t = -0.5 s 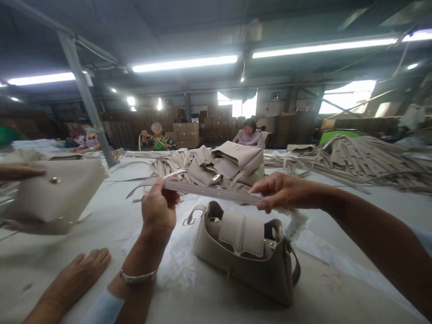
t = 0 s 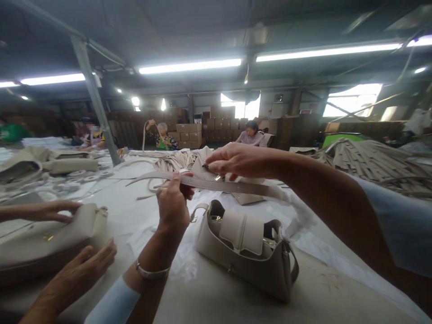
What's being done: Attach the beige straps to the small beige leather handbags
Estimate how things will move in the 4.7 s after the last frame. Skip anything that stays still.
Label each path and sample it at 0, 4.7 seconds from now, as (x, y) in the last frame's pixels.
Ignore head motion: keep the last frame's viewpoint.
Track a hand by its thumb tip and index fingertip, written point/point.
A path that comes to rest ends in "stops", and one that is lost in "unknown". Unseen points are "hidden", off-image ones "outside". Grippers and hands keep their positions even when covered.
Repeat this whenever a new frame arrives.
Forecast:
beige leather strap: (226, 186) (241, 257)
left hand: (179, 168)/(191, 173) (197, 205)/(200, 203)

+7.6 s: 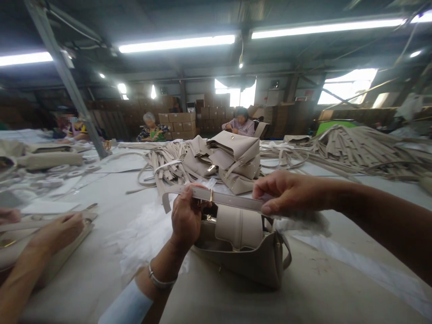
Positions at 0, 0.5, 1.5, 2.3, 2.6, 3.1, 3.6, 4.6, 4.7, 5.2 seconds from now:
beige leather strap: (248, 203) (246, 210) (234, 201) (232, 204) (233, 207) (235, 211) stops
left hand: (191, 185)/(204, 189) (196, 189)/(211, 194) (223, 199)/(223, 206) (223, 208)/(225, 208) (222, 213)/(227, 211) (224, 216)/(231, 211) (225, 216)/(232, 212) (226, 210)/(225, 211) (227, 210)/(225, 211) (227, 213)/(231, 207)
right hand: (262, 214)/(261, 206) (250, 217)/(257, 223) (226, 189)/(228, 193) (218, 192)/(223, 192) (221, 194)/(227, 194) (220, 197)/(227, 194) (223, 198)/(228, 193) (223, 196)/(228, 195) (223, 196)/(229, 195) (226, 194)/(231, 198)

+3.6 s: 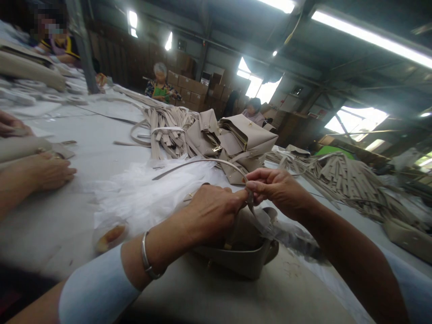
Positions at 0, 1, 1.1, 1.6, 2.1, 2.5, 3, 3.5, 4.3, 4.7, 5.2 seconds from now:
beige leather strap: (251, 205) (253, 205) (253, 204) (254, 207) (258, 201) (258, 201) (257, 202) (251, 203) (248, 204) (245, 225) (244, 224)
left hand: (235, 205)/(241, 202) (242, 200)/(236, 199) (242, 199)/(237, 199) (244, 203)/(250, 198) (247, 204)/(256, 197) (244, 205)/(253, 198) (246, 208)/(251, 204) (240, 210)/(244, 207) (239, 200)/(247, 198) (226, 214)/(242, 211) (225, 219)/(234, 212)
right hand: (244, 186)/(245, 181) (251, 184)/(250, 184) (252, 184)/(251, 185) (253, 182)/(251, 188) (265, 185)/(254, 184) (268, 182)/(258, 182) (265, 185)/(256, 186) (255, 186)/(248, 188) (253, 179)/(246, 177) (247, 215)/(243, 203) (259, 236)/(246, 219)

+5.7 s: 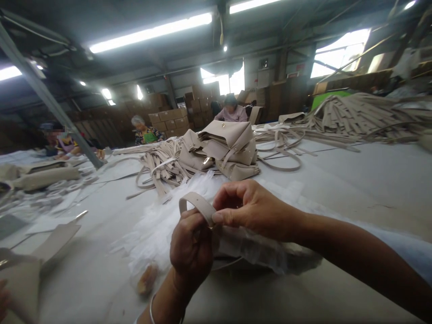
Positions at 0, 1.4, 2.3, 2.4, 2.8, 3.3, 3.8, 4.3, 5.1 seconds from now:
beige leather strap: (215, 223) (220, 223) (220, 225) (220, 226) (229, 229) (240, 226) (254, 207) (224, 210) (224, 223)
translucent white strap sleeve: (267, 252) (267, 252) (267, 252) (267, 252) (286, 256) (303, 243) (306, 206) (293, 215) (270, 230)
left hand: (207, 223)/(208, 216) (213, 224)/(219, 216) (212, 218)/(212, 213) (212, 218)/(203, 209) (214, 220)/(202, 203) (210, 220)/(211, 214) (221, 213)/(218, 206) (217, 215)/(219, 210) (190, 200)/(190, 206)
right hand: (210, 222)/(216, 212) (223, 216)/(225, 215) (218, 213)/(223, 217) (213, 210)/(222, 214) (245, 248)/(249, 243) (266, 240)/(274, 234) (276, 209)/(284, 203) (215, 222)/(203, 206) (194, 201)/(194, 194)

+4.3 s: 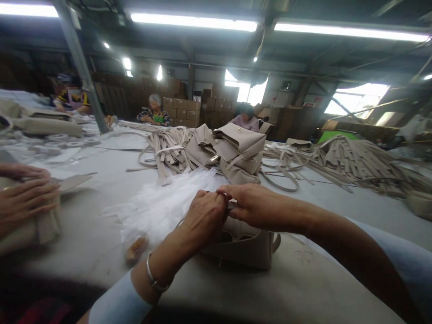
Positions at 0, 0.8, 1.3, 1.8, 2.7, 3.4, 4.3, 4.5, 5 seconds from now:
beige leather strap: (233, 205) (238, 215) (238, 209) (234, 200) (232, 199) (234, 192) (246, 206) (238, 203) (268, 196)
translucent white strap sleeve: (304, 222) (282, 228) stops
left hand: (223, 208)/(226, 204) (211, 186)/(208, 191) (212, 208)/(210, 186) (231, 214)/(234, 203) (229, 212)/(232, 202) (223, 210)/(223, 196) (248, 221)/(244, 212) (244, 215)/(241, 208) (242, 211)/(238, 201)
right hand: (228, 212)/(217, 196) (218, 188)/(212, 183) (233, 173)/(232, 169) (232, 213)/(231, 193) (235, 201)/(244, 208) (234, 194)/(244, 203) (166, 190)/(184, 197) (149, 213)/(159, 212) (252, 180)/(268, 181)

